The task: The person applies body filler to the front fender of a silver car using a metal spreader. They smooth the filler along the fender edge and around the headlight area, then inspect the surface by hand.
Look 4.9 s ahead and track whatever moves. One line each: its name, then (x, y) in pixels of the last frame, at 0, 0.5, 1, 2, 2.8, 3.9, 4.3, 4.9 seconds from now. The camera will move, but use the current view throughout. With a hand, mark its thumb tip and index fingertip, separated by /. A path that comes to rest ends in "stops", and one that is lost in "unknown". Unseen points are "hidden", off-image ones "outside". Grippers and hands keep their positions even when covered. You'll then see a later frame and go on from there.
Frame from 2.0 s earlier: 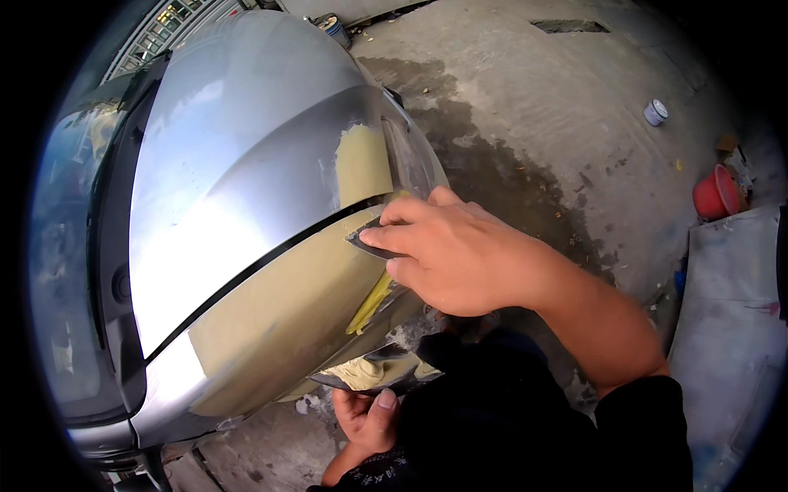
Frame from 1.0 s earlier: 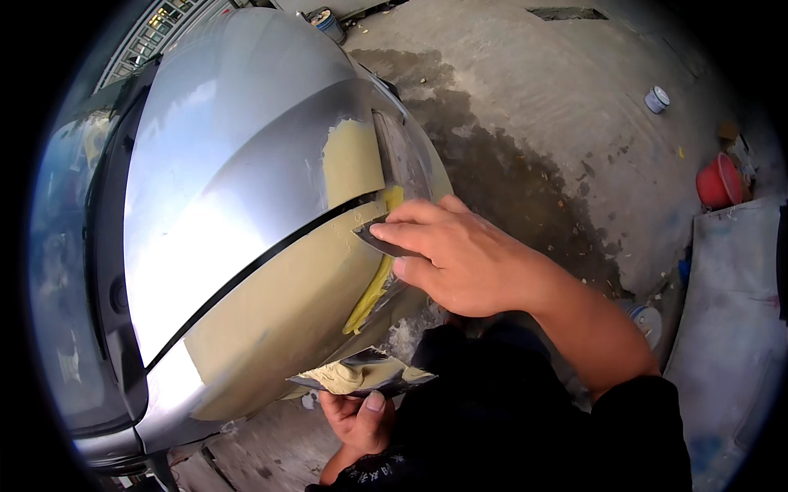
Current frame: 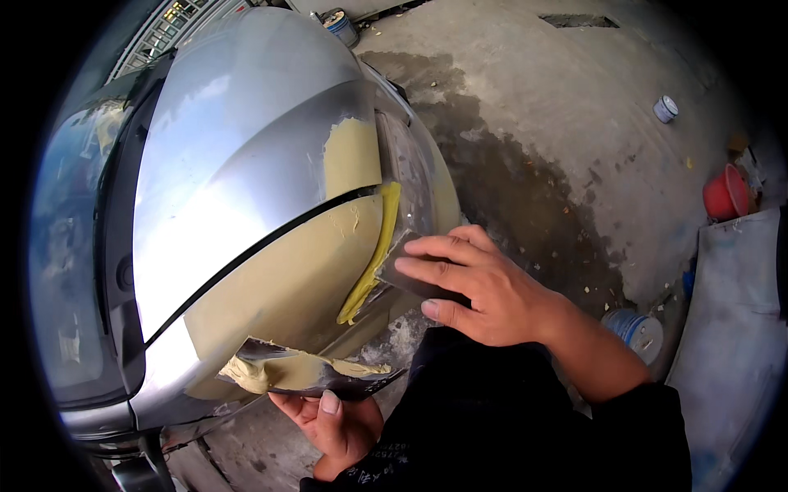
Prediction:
thin metal spreader blade: (425, 278) (381, 208) (371, 263) (392, 216) (404, 247) (413, 299) (409, 267) (359, 230)
metal plate with yellow filler: (310, 371) (309, 375) (311, 365) (311, 368) (304, 367) (314, 343) (346, 349) (330, 367)
left hand: (329, 403)/(268, 359) (330, 409)/(270, 361) (329, 398)/(272, 347) (331, 400)/(274, 351) (322, 397)/(262, 352) (336, 384)/(279, 338) (352, 381)/(324, 330) (339, 391)/(312, 354)
right hand: (436, 303)/(410, 260) (390, 224)/(382, 200) (387, 287)/(366, 248) (401, 234)/(391, 205) (427, 295)/(392, 262) (444, 356)/(397, 322) (447, 312)/(408, 255) (369, 249)/(358, 218)

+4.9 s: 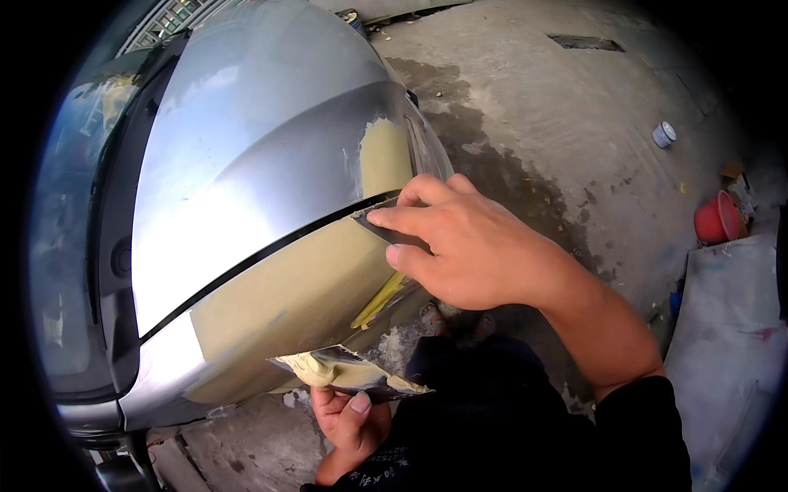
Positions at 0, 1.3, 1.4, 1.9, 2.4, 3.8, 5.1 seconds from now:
thin metal spreader blade: (393, 234) (400, 244) (408, 253) (417, 233) (429, 227) (475, 278) (418, 255)
metal plate with yellow filler: (348, 373) (352, 366) (356, 361) (347, 365) (346, 367) (341, 387) (336, 371)
left hand: (359, 398)/(329, 358) (362, 389)/(334, 350) (366, 387)/(338, 347) (362, 390)/(332, 352) (361, 393)/(327, 351) (373, 409)/(325, 391) (341, 395)/(318, 348)
right hand: (404, 253)/(390, 221) (418, 271)/(399, 236) (421, 284)/(400, 248) (430, 252)/(412, 222) (437, 246)/(427, 218) (485, 304)/(463, 266) (424, 272)/(416, 242)

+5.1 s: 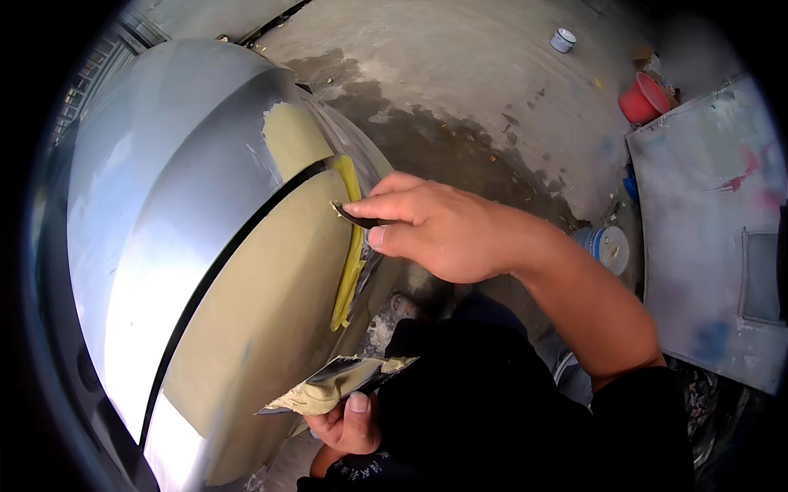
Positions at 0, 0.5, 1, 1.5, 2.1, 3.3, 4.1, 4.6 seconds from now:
thin metal spreader blade: (367, 221) (370, 241) (372, 241) (379, 243) (387, 212) (356, 213) (375, 258) (455, 345)
metal plate with yellow filler: (339, 383) (337, 383) (340, 392) (339, 394) (339, 404) (342, 394) (327, 396) (325, 394)
left hand: (356, 406)/(309, 368) (363, 415)/(304, 369) (366, 419)/(305, 379) (368, 419)/(299, 381) (375, 426)/(300, 393) (376, 424)/(301, 387) (356, 424)/(288, 382) (363, 427)/(284, 379)
right hand: (381, 235)/(360, 210) (393, 256)/(368, 225) (394, 265)/(362, 238) (397, 271)/(366, 242) (403, 255)/(372, 227) (385, 218)/(352, 209) (386, 297)/(359, 264) (468, 379)/(443, 364)

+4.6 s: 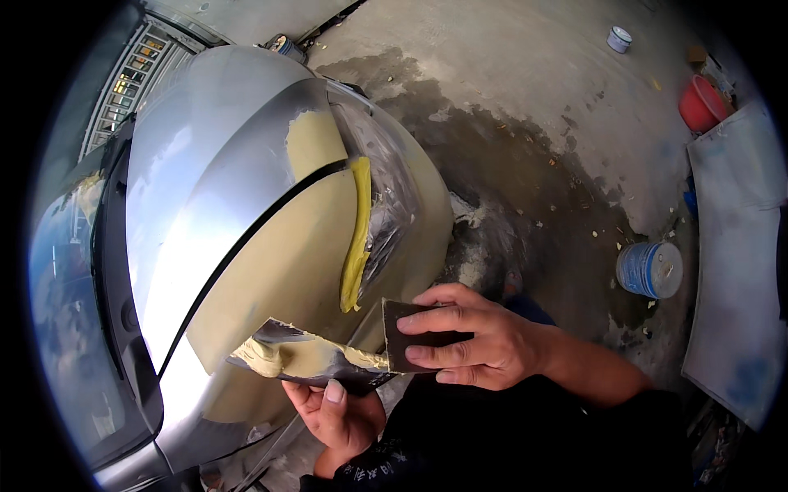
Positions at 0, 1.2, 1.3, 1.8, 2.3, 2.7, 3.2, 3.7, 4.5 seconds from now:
thin metal spreader blade: (431, 337) (400, 280) (389, 291) (371, 347) (365, 347) (360, 350) (341, 362) (322, 368) (445, 244)
metal plate with yellow filler: (310, 358) (394, 345) (427, 351) (402, 372) (391, 373) (379, 375) (366, 387) (344, 394) (363, 349)
left hand: (333, 392)/(282, 340) (395, 377)/(371, 312) (417, 378)/(402, 317) (406, 395)/(389, 354) (399, 396)/(379, 355) (391, 399)/(368, 356) (375, 408)/(352, 366) (355, 414)/(332, 371) (378, 391)/(346, 336)
right hand: (442, 373)/(410, 352) (446, 300)/(379, 269) (441, 292)/(375, 276) (352, 196)/(318, 183) (388, 176)/(357, 156) (389, 188)/(358, 163) (381, 231)/(364, 185) (368, 328)/(355, 248) (471, 273)/(417, 207)

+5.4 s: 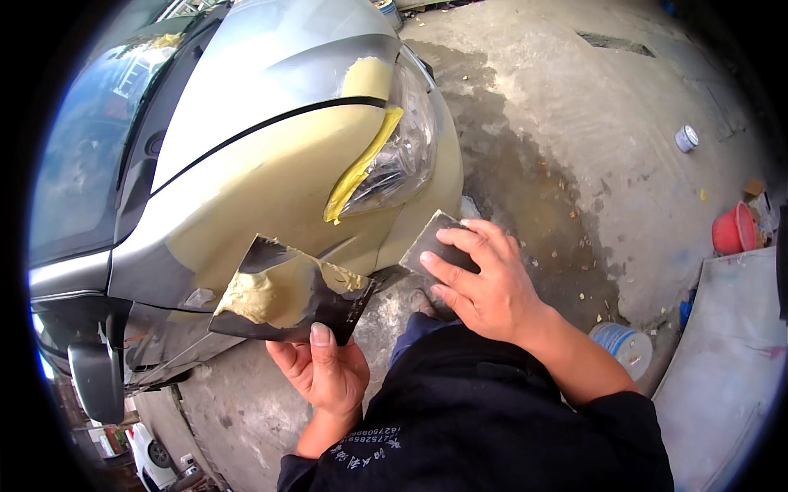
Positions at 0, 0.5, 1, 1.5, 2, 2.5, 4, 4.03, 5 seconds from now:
thin metal spreader blade: (446, 250) (396, 168) (393, 159) (358, 293) (406, 159) (413, 149) (383, 246) (390, 247) (329, 272)
metal plate with yellow filler: (293, 294) (293, 287) (293, 282) (293, 277) (286, 284) (290, 287) (301, 281) (309, 281) (332, 308)
right hand: (445, 286)/(431, 257) (393, 196)/(374, 178) (396, 187)/(369, 173) (370, 313)/(351, 285) (401, 185)/(377, 179) (407, 176)/(384, 168) (390, 276)/(376, 243) (395, 263)/(377, 232) (363, 161)/(402, 157)

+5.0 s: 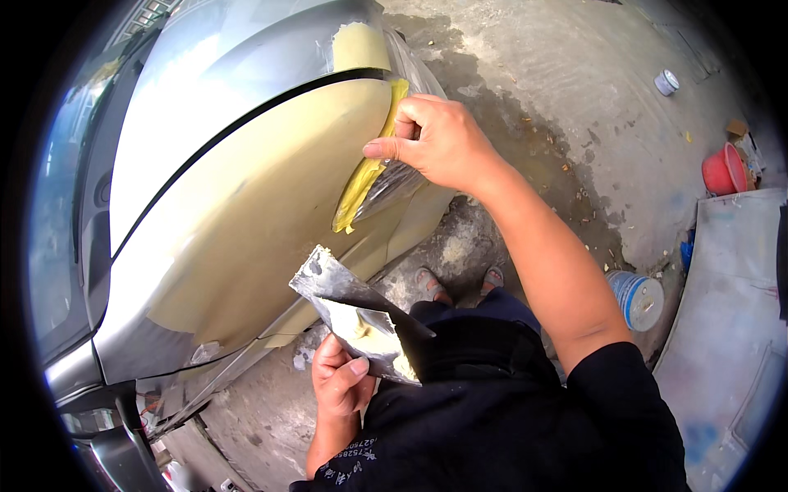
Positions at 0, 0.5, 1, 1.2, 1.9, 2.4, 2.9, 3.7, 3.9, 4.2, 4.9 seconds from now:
thin metal spreader blade: (353, 296) (357, 298) (364, 298) (364, 298) (433, 249) (483, 299) (525, 289) (462, 373) (466, 383) (472, 393) (474, 391)
metal plate with yellow filler: (368, 338) (370, 340) (379, 342) (378, 343) (441, 310) (457, 269) (520, 242) (489, 342) (497, 356) (505, 370) (506, 369)
left hand: (362, 367)/(358, 317) (366, 370)/(362, 317) (373, 372)/(368, 319) (373, 371)/(367, 318) (425, 345)/(430, 294) (461, 310)/(443, 267) (354, 305)/(347, 262) (306, 272)/(319, 229) (311, 270)/(328, 228) (314, 258)/(333, 212) (323, 260)/(336, 216)
right hand: (370, 153)/(417, 141) (380, 138)/(427, 133) (374, 152)/(423, 132) (381, 149)/(428, 134) (472, 260)/(456, 254) (519, 305)/(513, 288) (542, 292)/(546, 295) (476, 381)/(474, 381) (481, 392)/(477, 389) (485, 402)/(481, 398) (487, 399)/(482, 397)

